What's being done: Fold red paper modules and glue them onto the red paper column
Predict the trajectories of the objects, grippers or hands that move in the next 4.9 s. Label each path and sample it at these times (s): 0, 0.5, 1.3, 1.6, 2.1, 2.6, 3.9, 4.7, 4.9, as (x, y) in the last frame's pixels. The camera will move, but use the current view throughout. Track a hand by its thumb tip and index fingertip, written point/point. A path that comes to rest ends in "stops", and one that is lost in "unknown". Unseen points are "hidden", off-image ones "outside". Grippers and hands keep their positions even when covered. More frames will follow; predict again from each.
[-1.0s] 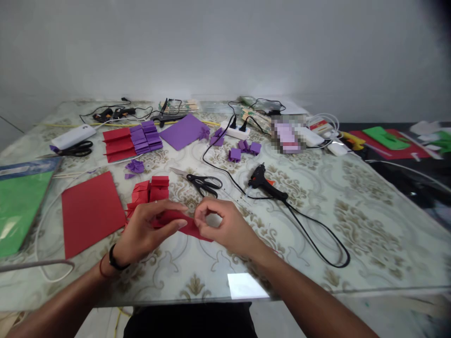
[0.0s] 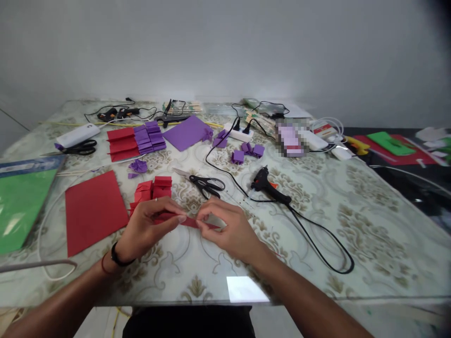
creased red paper piece: (187, 222) (192, 227) (193, 222) (192, 227) (217, 208) (196, 209) (199, 235) (200, 225) (199, 224)
left hand: (185, 216)/(186, 218) (191, 225)/(195, 229) (190, 222)/(192, 224) (186, 225)/(189, 228) (170, 210)/(168, 213) (187, 216)/(186, 219) (186, 222)/(185, 205) (173, 211)/(189, 211) (177, 215)/(190, 215)
right hand: (199, 220)/(199, 225) (199, 225)/(199, 231) (198, 220)/(197, 226) (198, 224)/(197, 231) (226, 202)/(228, 208) (206, 201)/(207, 199) (202, 220)/(200, 228) (216, 205)/(209, 207) (211, 210)/(207, 207)

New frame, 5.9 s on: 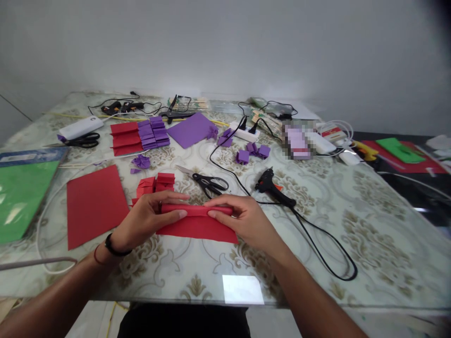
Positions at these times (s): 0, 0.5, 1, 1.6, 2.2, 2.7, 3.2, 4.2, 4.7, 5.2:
creased red paper piece: (197, 223) (196, 228) (195, 233) (197, 238) (193, 234) (196, 233) (196, 236) (199, 257) (193, 233) (184, 218)
right hand: (208, 211)/(202, 207) (209, 216)/(202, 211) (203, 218)/(199, 219) (196, 224)/(197, 229) (203, 224)/(205, 228) (202, 220)/(202, 226) (196, 223)/(196, 226) (190, 222)/(194, 230) (195, 220)/(199, 229) (209, 209)/(208, 217)

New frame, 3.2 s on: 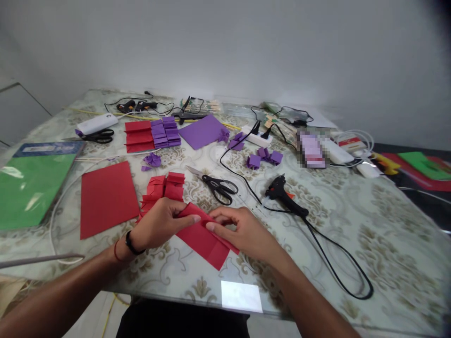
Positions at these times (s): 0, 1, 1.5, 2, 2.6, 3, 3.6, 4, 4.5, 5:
creased red paper piece: (205, 237) (208, 257) (203, 234) (194, 218) (195, 216) (196, 219) (199, 233) (196, 231) (199, 235) (195, 234)
right hand: (205, 223)/(205, 226) (200, 222)/(203, 231) (205, 221)/(208, 230) (219, 211)/(218, 219) (220, 209)/(222, 222) (219, 213)/(219, 222) (211, 218)/(208, 223) (211, 219)/(208, 222) (205, 222)/(203, 224) (213, 220)/(215, 228)

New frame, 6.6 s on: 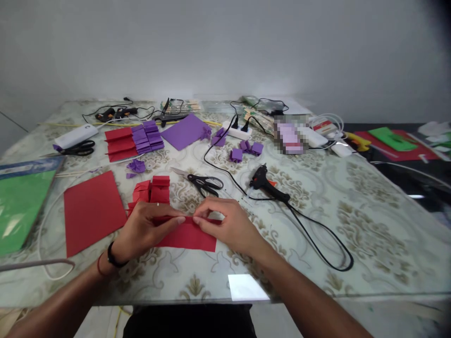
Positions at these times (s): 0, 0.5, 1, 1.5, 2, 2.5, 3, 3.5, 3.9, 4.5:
creased red paper piece: (183, 234) (192, 239) (189, 229) (191, 226) (191, 241) (182, 230) (187, 227) (187, 238) (200, 229) (190, 244)
left hand: (184, 218)/(189, 218) (180, 221)/(182, 226) (170, 209)/(170, 214) (171, 207)/(172, 211) (184, 222)/(185, 226) (173, 209)/(174, 212) (176, 208)/(177, 212) (181, 224)/(184, 226) (168, 211)/(167, 213) (186, 227)/(190, 231)
right hand: (195, 219)/(194, 223) (199, 223)/(199, 228) (208, 210)/(209, 216) (209, 206)/(208, 211) (200, 225)/(199, 228) (213, 216)/(213, 219) (204, 210)/(201, 206) (195, 224)/(194, 229) (209, 212)/(209, 217) (199, 228)/(198, 234)

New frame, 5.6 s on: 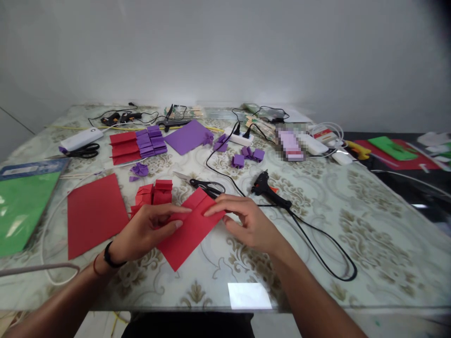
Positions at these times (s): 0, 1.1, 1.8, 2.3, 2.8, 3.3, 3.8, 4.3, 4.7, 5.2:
creased red paper piece: (189, 229) (191, 245) (190, 242) (184, 251) (181, 257) (181, 262) (179, 258) (180, 259) (179, 262) (182, 247)
left hand: (183, 221)/(191, 215) (190, 235)/(195, 213) (189, 228)/(171, 240) (193, 228)/(177, 241) (190, 230)/(173, 242) (193, 235)/(168, 245) (191, 234)/(171, 247) (192, 236)/(171, 249) (193, 238)/(167, 248) (188, 219)/(176, 234)
right hand: (224, 220)/(205, 219) (207, 208)/(212, 223) (203, 211)/(215, 227) (195, 219)/(204, 234) (188, 226)/(187, 227) (194, 227)/(195, 231) (189, 232)/(190, 233) (197, 230)/(195, 233) (200, 230)/(201, 235) (209, 231)/(196, 221)

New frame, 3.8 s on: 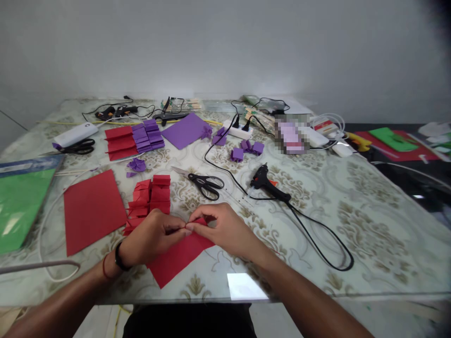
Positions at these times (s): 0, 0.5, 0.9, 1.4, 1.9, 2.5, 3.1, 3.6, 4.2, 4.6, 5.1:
creased red paper piece: (178, 253) (179, 254) (178, 257) (180, 242) (178, 256) (186, 220) (190, 209) (190, 210) (189, 210) (181, 219) (183, 239)
left hand: (189, 229)/(169, 242) (190, 231)/(169, 244) (191, 233)/(165, 243) (186, 214)/(174, 229) (189, 227)/(189, 214) (187, 220)/(193, 205) unknown
right hand: (187, 227)/(188, 228) (195, 225)/(193, 228) (198, 225)/(199, 230) (207, 226)/(193, 216) (199, 236)/(199, 237) (191, 221)/(197, 189) (202, 208)/(200, 201) (205, 203)/(200, 204) (201, 209)/(204, 208) (186, 229)/(188, 215) (188, 217)/(192, 221)

